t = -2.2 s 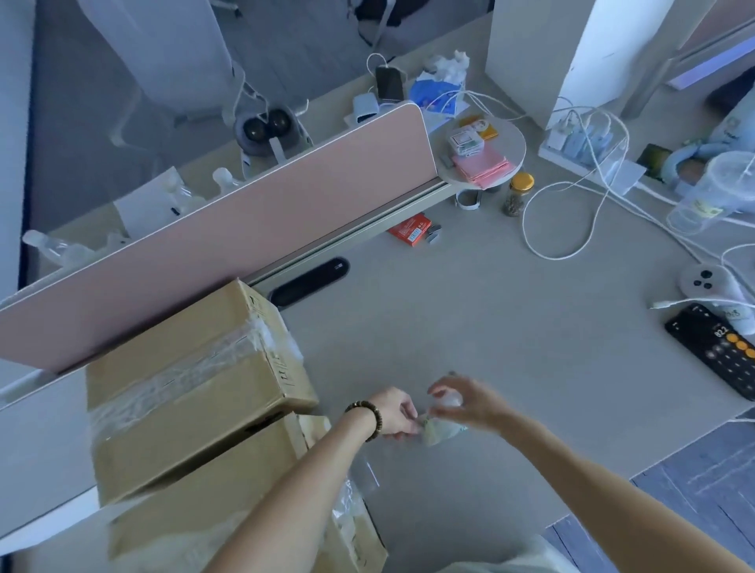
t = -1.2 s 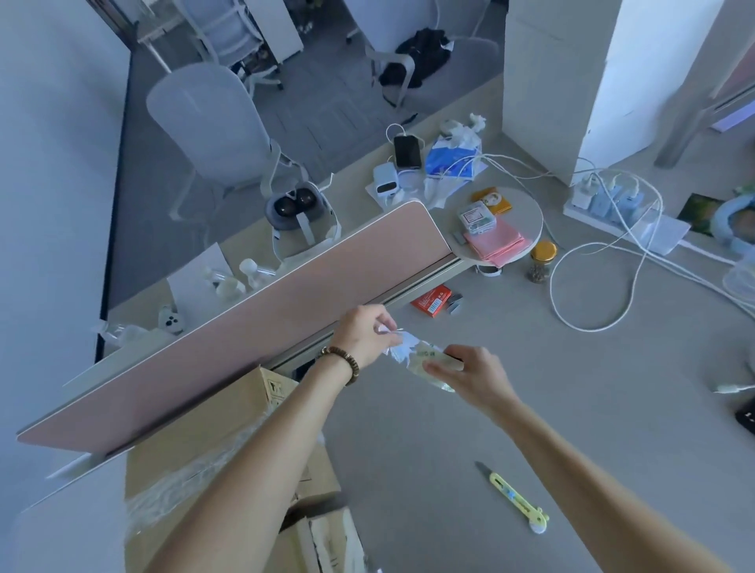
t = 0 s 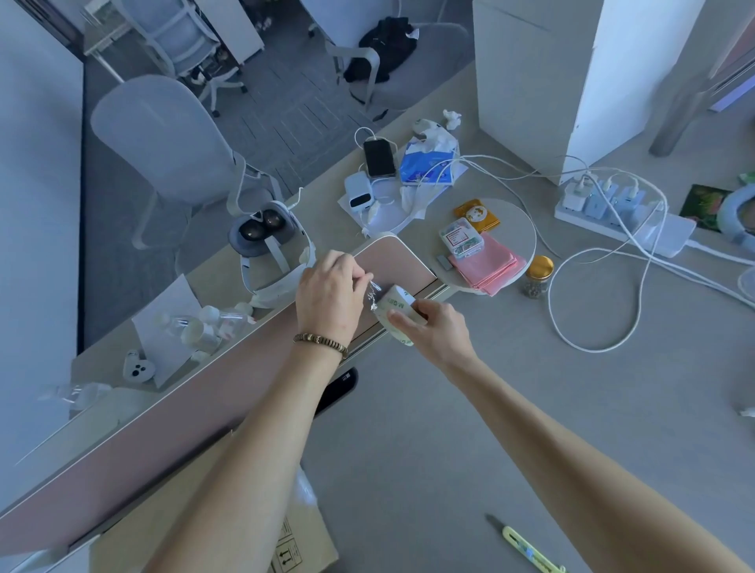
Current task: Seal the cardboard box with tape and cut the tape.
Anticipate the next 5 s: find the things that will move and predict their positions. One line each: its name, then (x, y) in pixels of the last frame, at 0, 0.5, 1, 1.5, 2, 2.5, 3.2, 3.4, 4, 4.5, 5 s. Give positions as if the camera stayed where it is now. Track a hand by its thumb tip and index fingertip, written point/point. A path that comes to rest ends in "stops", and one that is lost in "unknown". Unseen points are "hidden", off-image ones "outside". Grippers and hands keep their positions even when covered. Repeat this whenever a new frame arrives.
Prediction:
left hand: (367, 282)/(355, 286) (367, 268)/(344, 251) (362, 272)/(333, 279) (360, 295)/(344, 245) (337, 458)/(328, 404) outside outside outside outside outside outside
right hand: (394, 312)/(418, 330) (391, 311)/(413, 329) (385, 313)/(415, 329) (382, 311)/(400, 307) (395, 396)/(395, 393) outside outside outside outside outside outside

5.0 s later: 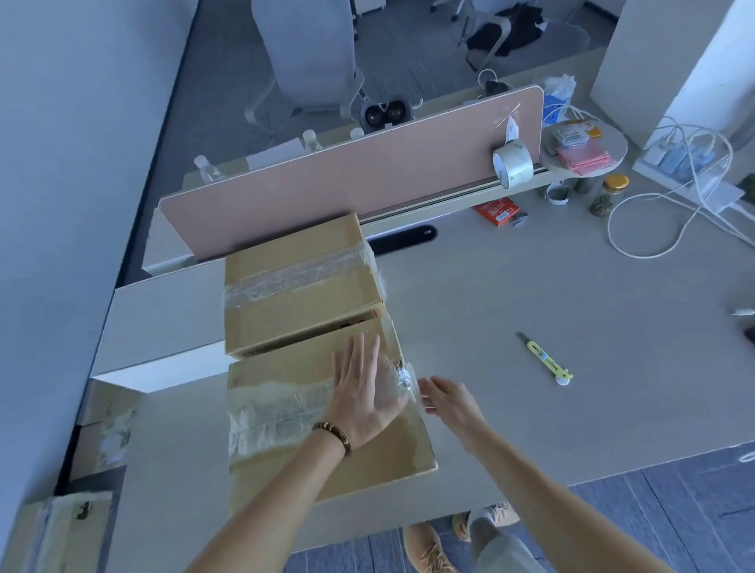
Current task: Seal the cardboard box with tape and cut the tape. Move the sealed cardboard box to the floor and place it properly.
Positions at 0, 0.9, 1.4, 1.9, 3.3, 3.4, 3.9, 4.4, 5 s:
brown cardboard box: (321, 413) (348, 397) (343, 422) (320, 481) outside outside outside outside outside
left hand: (407, 392)/(374, 334) (291, 530)/(231, 460) outside/(243, 541) outside outside outside outside outside outside
right hand: (421, 382)/(415, 400) (394, 500)/(413, 388) (424, 496)/(405, 434) (420, 522)/(379, 457) outside outside outside outside outside

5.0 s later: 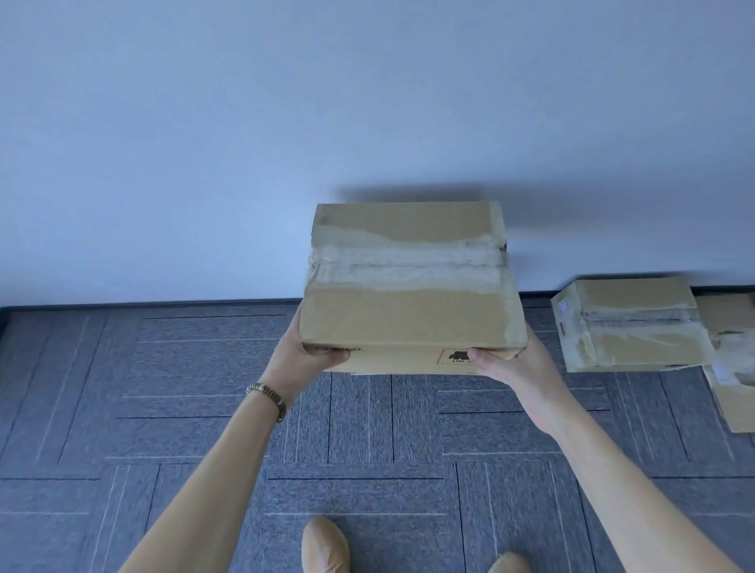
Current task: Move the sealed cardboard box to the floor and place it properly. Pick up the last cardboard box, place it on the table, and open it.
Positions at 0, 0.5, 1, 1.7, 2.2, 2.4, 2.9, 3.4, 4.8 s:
brown cardboard box: (410, 281) (401, 277) (397, 278) (397, 279) (429, 287) (429, 287) (429, 287) hidden hidden
left hand: (346, 361)/(331, 310) (349, 348)/(330, 305) (350, 349)/(330, 306) (338, 345)/(318, 315) (495, 403)/(465, 344) outside unknown
right hand: (467, 358)/(479, 321) (449, 342)/(460, 310) (439, 343)/(453, 312) (457, 343)/(473, 319) (699, 418)/(692, 348) outside unknown

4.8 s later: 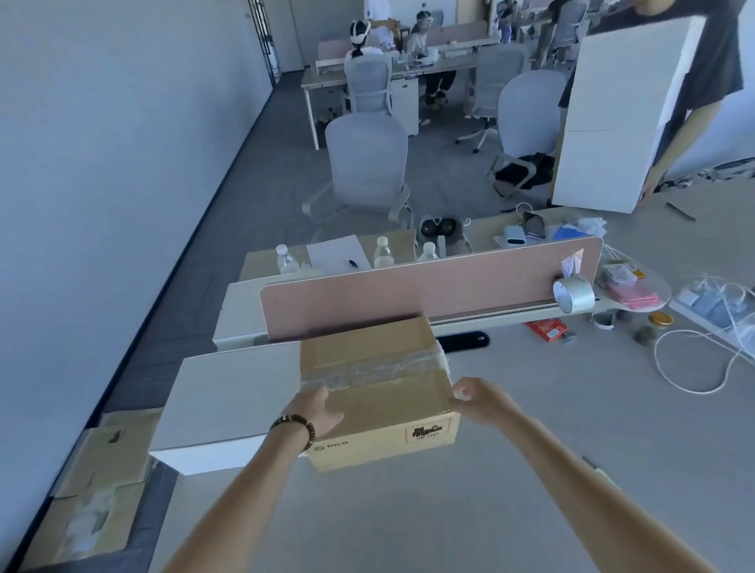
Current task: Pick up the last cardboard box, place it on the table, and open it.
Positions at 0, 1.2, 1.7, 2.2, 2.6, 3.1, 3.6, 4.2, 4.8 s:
brown cardboard box: (377, 390) (415, 423) (444, 449) (451, 464) (458, 492) (456, 500) (470, 530) (465, 510) (457, 497)
left hand: (338, 411)/(328, 392) (370, 463)/(347, 463) (354, 467)/(371, 492) (379, 510)/(389, 509) outside/(399, 510) outside/(394, 499) outside/(405, 527) (409, 493)/(376, 447) (393, 429)/(376, 406)
right hand: (447, 402)/(453, 393) (495, 430)/(497, 423) (535, 446)/(535, 447) (579, 442)/(542, 477) (553, 545)/(530, 479) (541, 567)/(529, 468) (555, 534)/(541, 490) (527, 468)/(523, 418) (492, 421)/(493, 387)

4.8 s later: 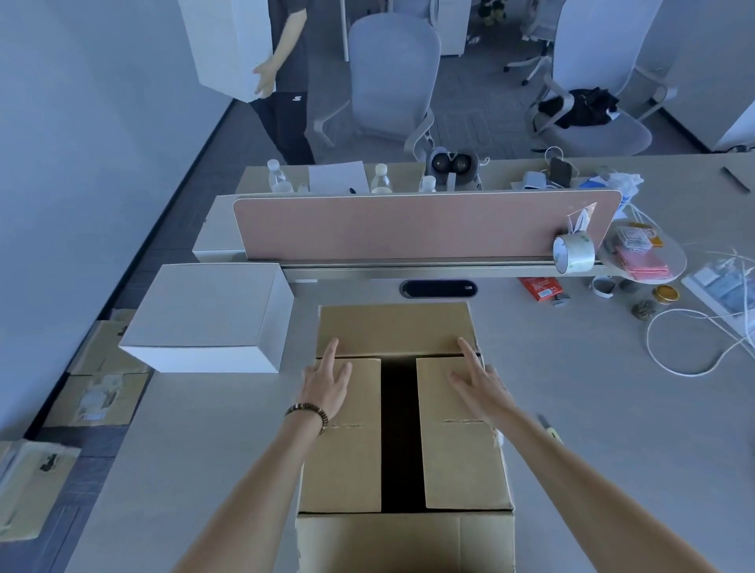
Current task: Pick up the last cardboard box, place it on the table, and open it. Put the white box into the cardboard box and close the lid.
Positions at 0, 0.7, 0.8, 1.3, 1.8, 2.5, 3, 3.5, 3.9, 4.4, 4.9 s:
brown cardboard box: (402, 434) (404, 434) (405, 434) (405, 429) (404, 435) (405, 431) (407, 432) (416, 415) (428, 409) (434, 409) (434, 409)
left hand: (347, 363)/(336, 339) (378, 390)/(342, 347) (390, 411)/(359, 357) (374, 435)/(378, 377) (310, 418)/(314, 355) (316, 417)/(283, 391) (319, 426)/(301, 388) (325, 418)/(318, 379) (333, 409)/(317, 373) (250, 388)/(242, 372) (145, 372)/(133, 354)
right hand: (449, 370)/(459, 338) (432, 386)/(458, 346) (419, 403)/(451, 357) (419, 431)/(427, 376) (467, 413)/(457, 360) (532, 412)/(530, 380) (485, 410)/(510, 370) (494, 399)/(505, 361) (495, 396)/(508, 358) (356, 372)/(377, 348) (238, 366)/(260, 335)

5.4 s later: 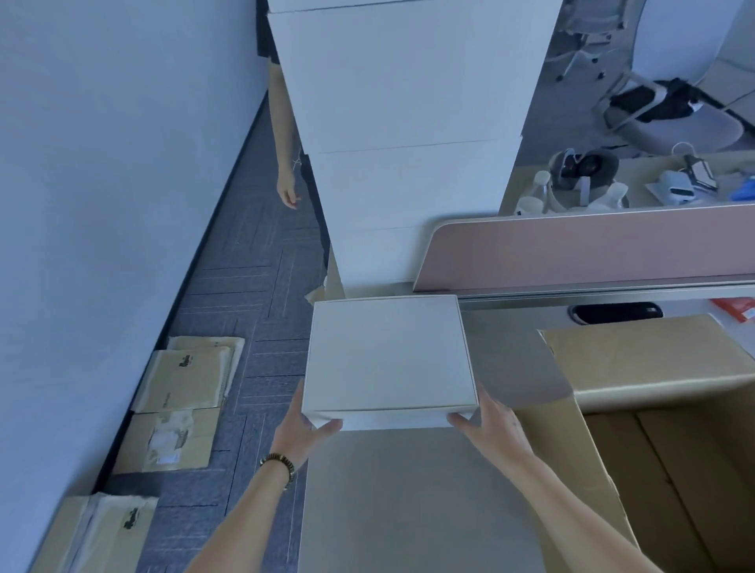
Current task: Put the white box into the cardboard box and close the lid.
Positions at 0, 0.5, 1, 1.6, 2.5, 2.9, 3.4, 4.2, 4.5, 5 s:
white box: (389, 359) (391, 359) (354, 409) (331, 494) (669, 489) outside outside (754, 473) outside (744, 490)
left hand: (344, 423)/(312, 380) (349, 429)/(334, 393) (320, 493)/(306, 460) outside outside outside outside outside/(626, 479) outside/(630, 480) (621, 516)/(559, 487)
right hand: (450, 414)/(462, 380) (436, 414)/(471, 354) (410, 462)/(434, 385) (410, 537)/(418, 440) outside outside outside outside outside outside

